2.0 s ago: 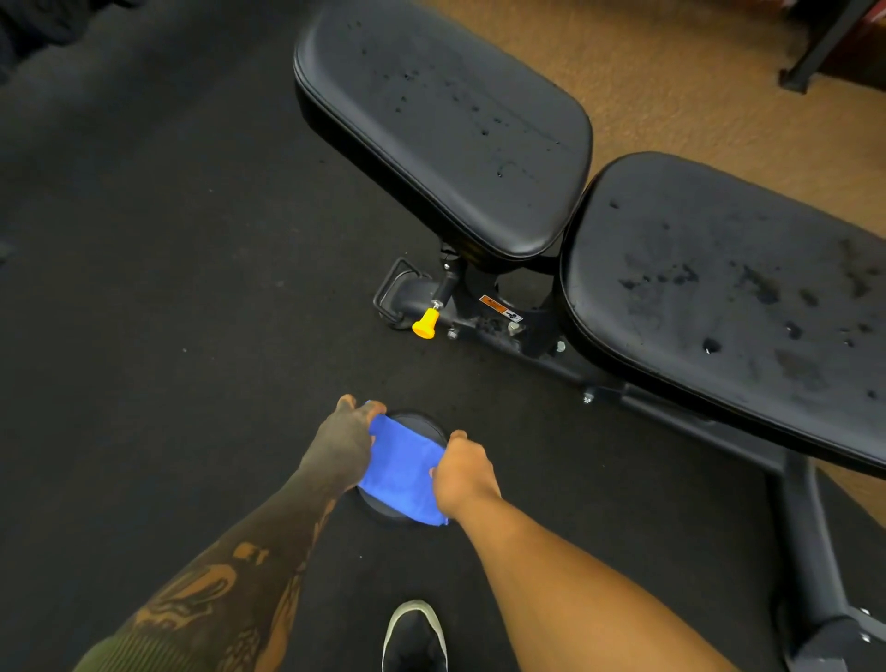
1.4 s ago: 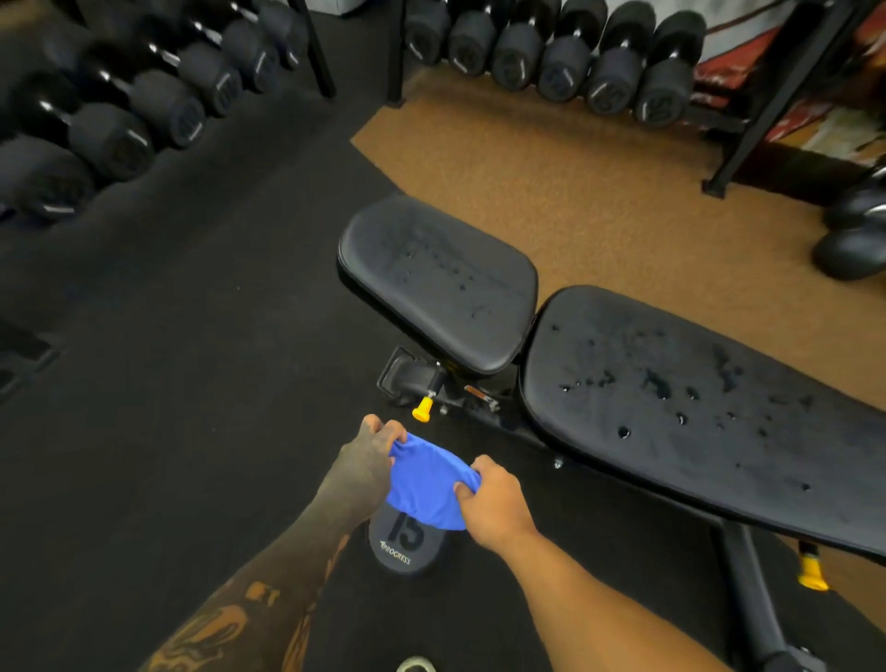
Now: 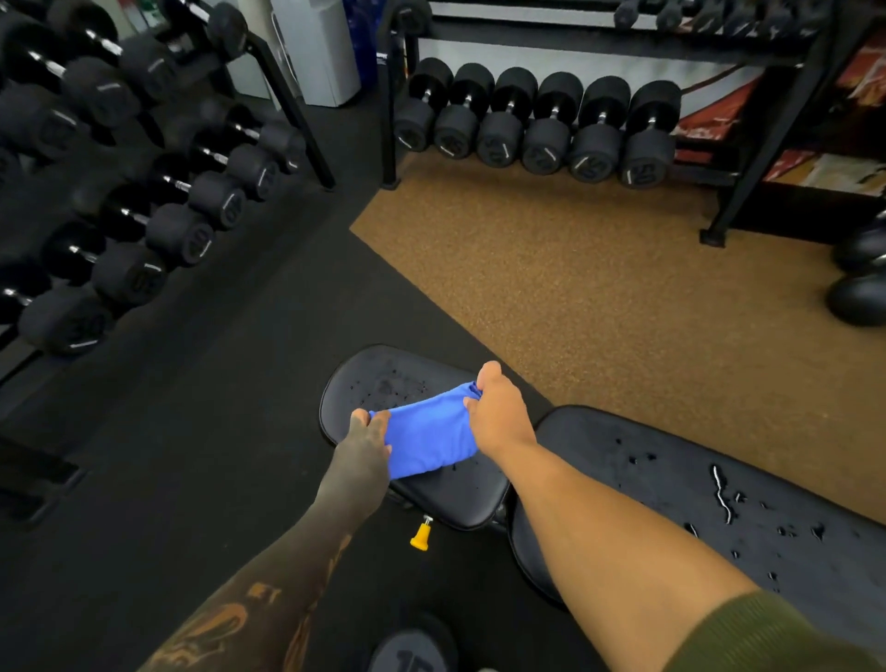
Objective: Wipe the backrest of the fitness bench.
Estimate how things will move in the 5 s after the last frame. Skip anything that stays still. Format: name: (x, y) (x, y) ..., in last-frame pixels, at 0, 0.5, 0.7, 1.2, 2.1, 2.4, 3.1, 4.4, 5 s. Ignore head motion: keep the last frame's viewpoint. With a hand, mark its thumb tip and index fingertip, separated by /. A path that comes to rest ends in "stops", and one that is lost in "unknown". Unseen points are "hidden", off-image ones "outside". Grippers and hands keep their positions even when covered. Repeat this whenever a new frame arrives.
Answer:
blue towel: (428, 434) (407, 415) (406, 414) (393, 411) (384, 396) (368, 403) (390, 413) (444, 422) (445, 436)
left hand: (383, 443)/(381, 413) (381, 420)/(374, 397) (357, 382)/(354, 353) (345, 360)/(354, 347) (342, 362)/(354, 349) unknown
right hand: (481, 399)/(486, 397) (433, 372)/(429, 367) (425, 387)/(449, 362) (370, 408)/(399, 372) (365, 390)/(382, 354) (346, 399)/(364, 361) (372, 408)/(389, 368) (422, 414)/(444, 378) (421, 429)/(442, 390)

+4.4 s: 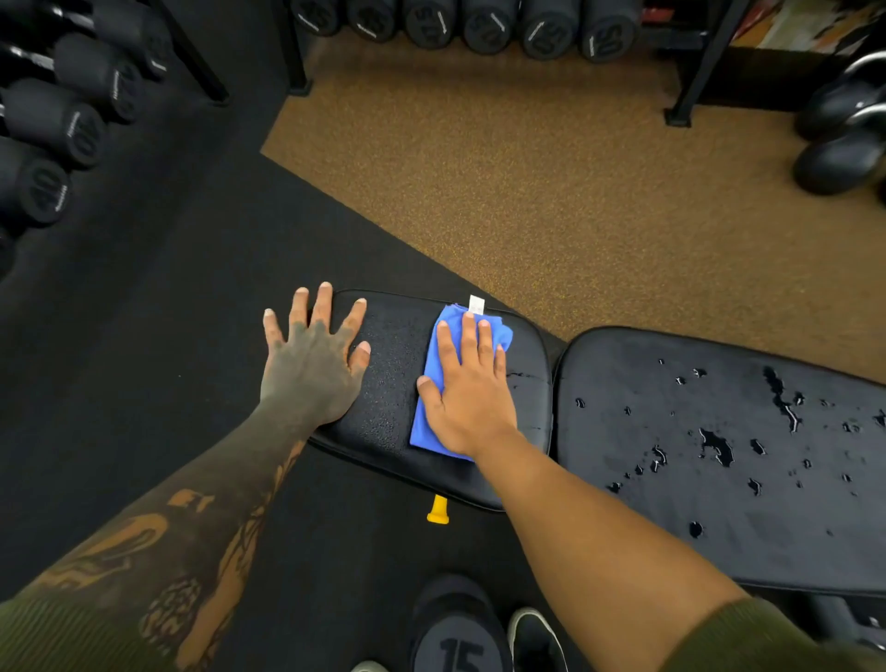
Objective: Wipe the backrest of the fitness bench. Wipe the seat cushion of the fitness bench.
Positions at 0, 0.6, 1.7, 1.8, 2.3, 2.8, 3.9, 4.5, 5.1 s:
blue towel: (458, 382) (464, 400) (495, 409) (504, 418) (507, 422) (503, 408) (513, 428) (519, 424) (615, 417)
left hand: (364, 344)/(358, 297) (392, 362)/(388, 313) (403, 368)/(394, 321) (414, 371)/(401, 322) (432, 379)/(417, 328) (436, 383)/(421, 330) (437, 382)/(422, 330) (476, 394)/(468, 344) (529, 400)/(525, 353)
right hand: (425, 377)/(446, 323) (430, 397)/(446, 340) (466, 406)/(473, 351) (475, 417)/(483, 360) (477, 419)/(488, 363) (477, 401)/(485, 349) (485, 423)/(491, 369) (517, 422)/(512, 371) (598, 400)/(601, 362)

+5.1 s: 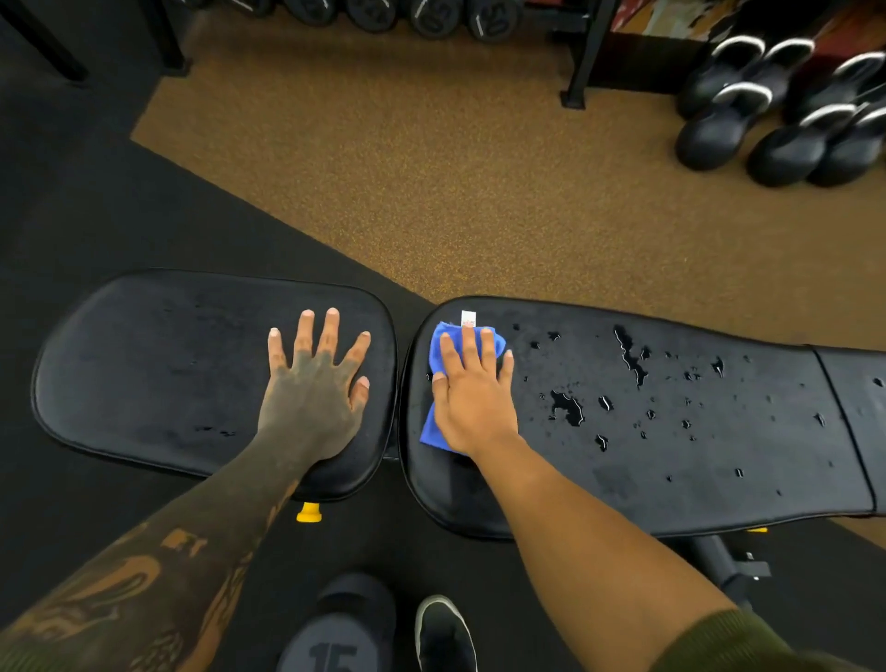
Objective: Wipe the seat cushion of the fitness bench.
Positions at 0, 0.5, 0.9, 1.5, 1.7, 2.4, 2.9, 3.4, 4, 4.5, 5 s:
blue towel: (462, 388) (468, 402) (463, 398) (492, 416) (527, 420) (520, 433) (538, 437) (557, 428) (575, 402) (580, 383) (580, 362)
left hand: (364, 378)/(361, 328) (388, 376)/(381, 326) (389, 376)/(383, 327) (391, 378)/(380, 329) (394, 379)/(379, 329) (446, 403)/(443, 357) (449, 406)/(453, 360) (455, 407)/(448, 359) (471, 423)/(467, 374) (479, 422)/(474, 373) (481, 422)/(470, 374)
right hand: (442, 371)/(448, 332) (433, 403)/(443, 352) (425, 404)/(434, 349) (464, 413)/(474, 364) (501, 412)/(509, 366) (496, 425)/(503, 376) (514, 432)/(516, 384) (534, 421)/(540, 373) (551, 398)/(552, 353) (559, 380)/(555, 337) (562, 358)/(556, 318)

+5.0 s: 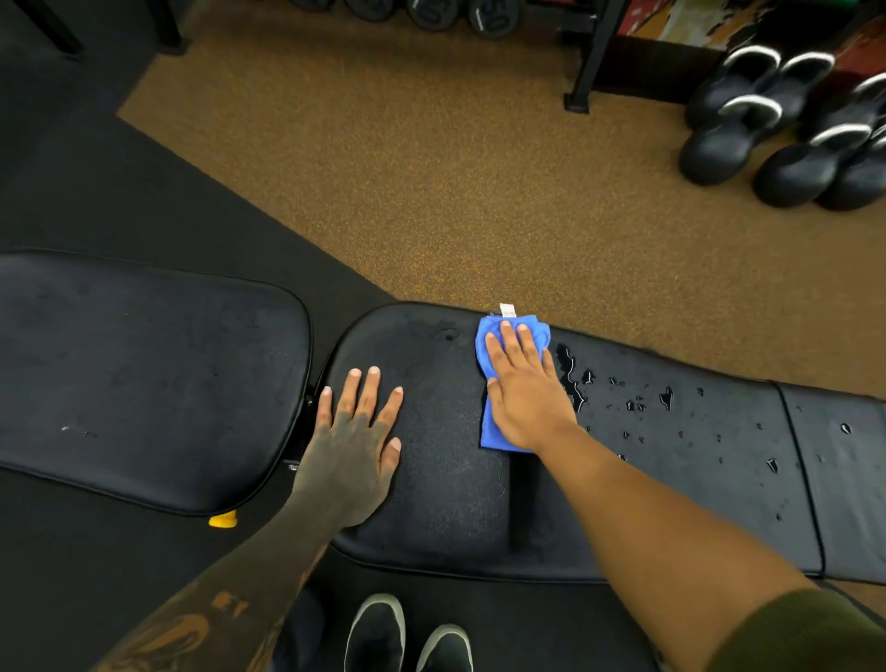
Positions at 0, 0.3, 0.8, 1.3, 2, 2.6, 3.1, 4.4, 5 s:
blue towel: (514, 382) (481, 375) (472, 376) (480, 379) (512, 394) (512, 391) (547, 392) (587, 400) (598, 426)
left hand: (394, 440)/(391, 387) (399, 443)/(393, 390) (418, 422)/(406, 370) (420, 420)/(413, 368) (432, 406)/(424, 358) (433, 406)/(425, 356) (464, 400)/(468, 353) (498, 400)/(485, 354) (518, 415)/(504, 366)
right hand: (495, 377)/(494, 332) (463, 374)/(455, 330) (455, 376)/(451, 330) (466, 376)/(463, 332) (492, 387)/(500, 342) (491, 384)/(501, 338) (531, 384)/(538, 340) (565, 397)/(568, 351) (580, 424)/(580, 375)

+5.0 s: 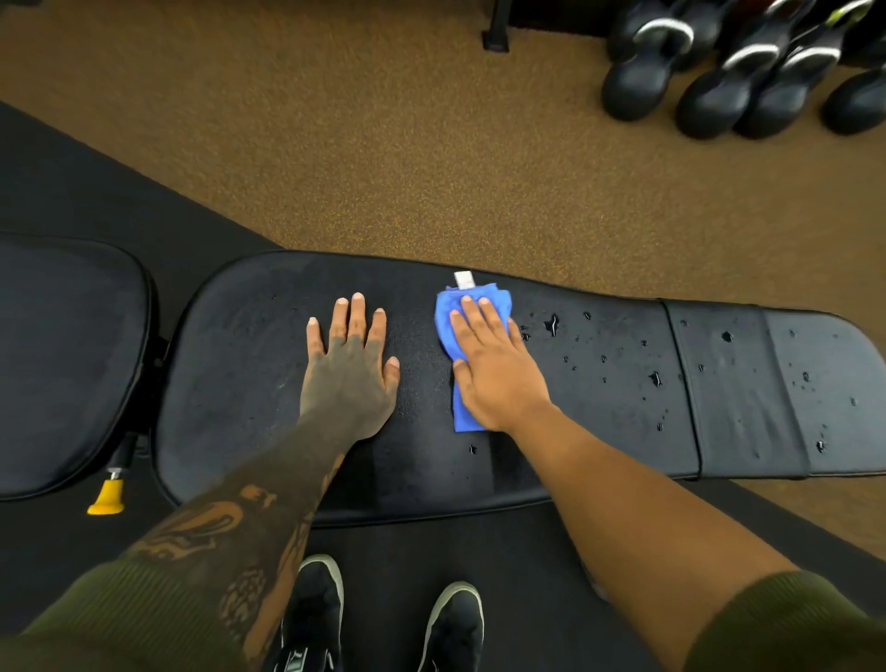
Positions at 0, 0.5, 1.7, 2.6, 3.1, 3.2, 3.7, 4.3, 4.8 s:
blue towel: (479, 358) (473, 375) (493, 427) (485, 418) (526, 404) (525, 416) (545, 400) (562, 410) (575, 422)
left hand: (392, 355)/(376, 305) (392, 356)/(376, 307) (404, 375)/(385, 323) (424, 393)/(409, 343) (433, 400)/(422, 348) (435, 399)/(425, 347) (447, 399)/(433, 344) (448, 400)/(437, 346) (458, 401)/(446, 348)
right hand: (460, 357)/(459, 307) (457, 377)/(453, 329) (471, 430)/(472, 374) (461, 420)/(465, 363) (500, 404)/(507, 350) (502, 420)/(503, 366) (512, 402)/(523, 349) (541, 402)/(542, 357) (553, 419)/(554, 368)

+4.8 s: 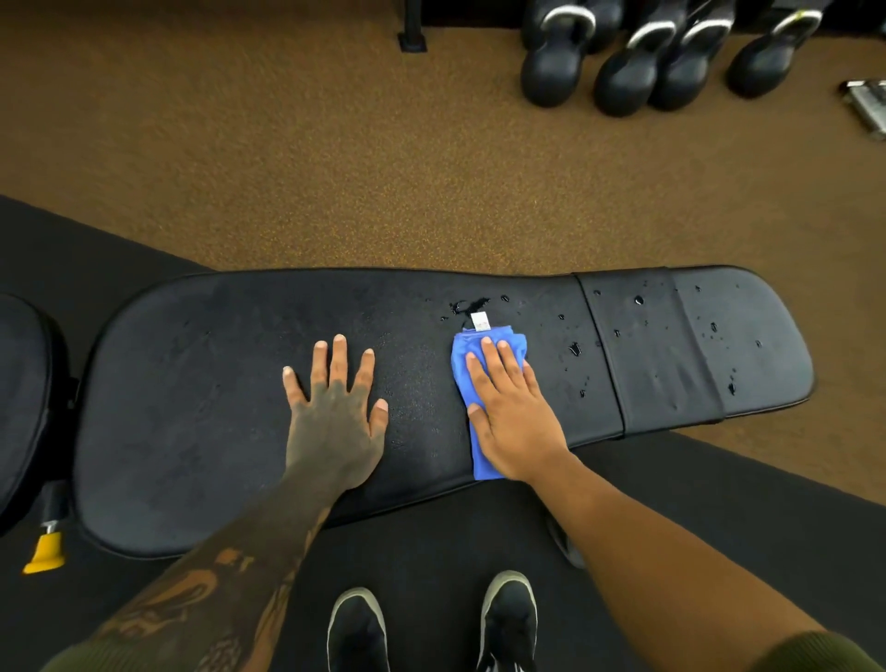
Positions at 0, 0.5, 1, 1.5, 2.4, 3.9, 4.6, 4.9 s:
blue towel: (497, 402) (511, 380) (501, 355) (486, 335) (460, 319) (535, 358) (564, 389) (578, 374)
left hand: (381, 399)/(365, 349) (424, 385)/(399, 337) (434, 365)/(412, 319) (421, 367)/(383, 323) (422, 370)/(398, 326) (464, 369)/(447, 326) (489, 369)/(473, 326) (508, 370)/(491, 327)
right hand: (474, 402)/(474, 353) (493, 380)/(489, 334) (480, 356)/(478, 309) (468, 337)/(464, 293) (442, 320)/(426, 280) (514, 359)/(512, 314) (553, 391)/(538, 347) (558, 371)/(559, 327)

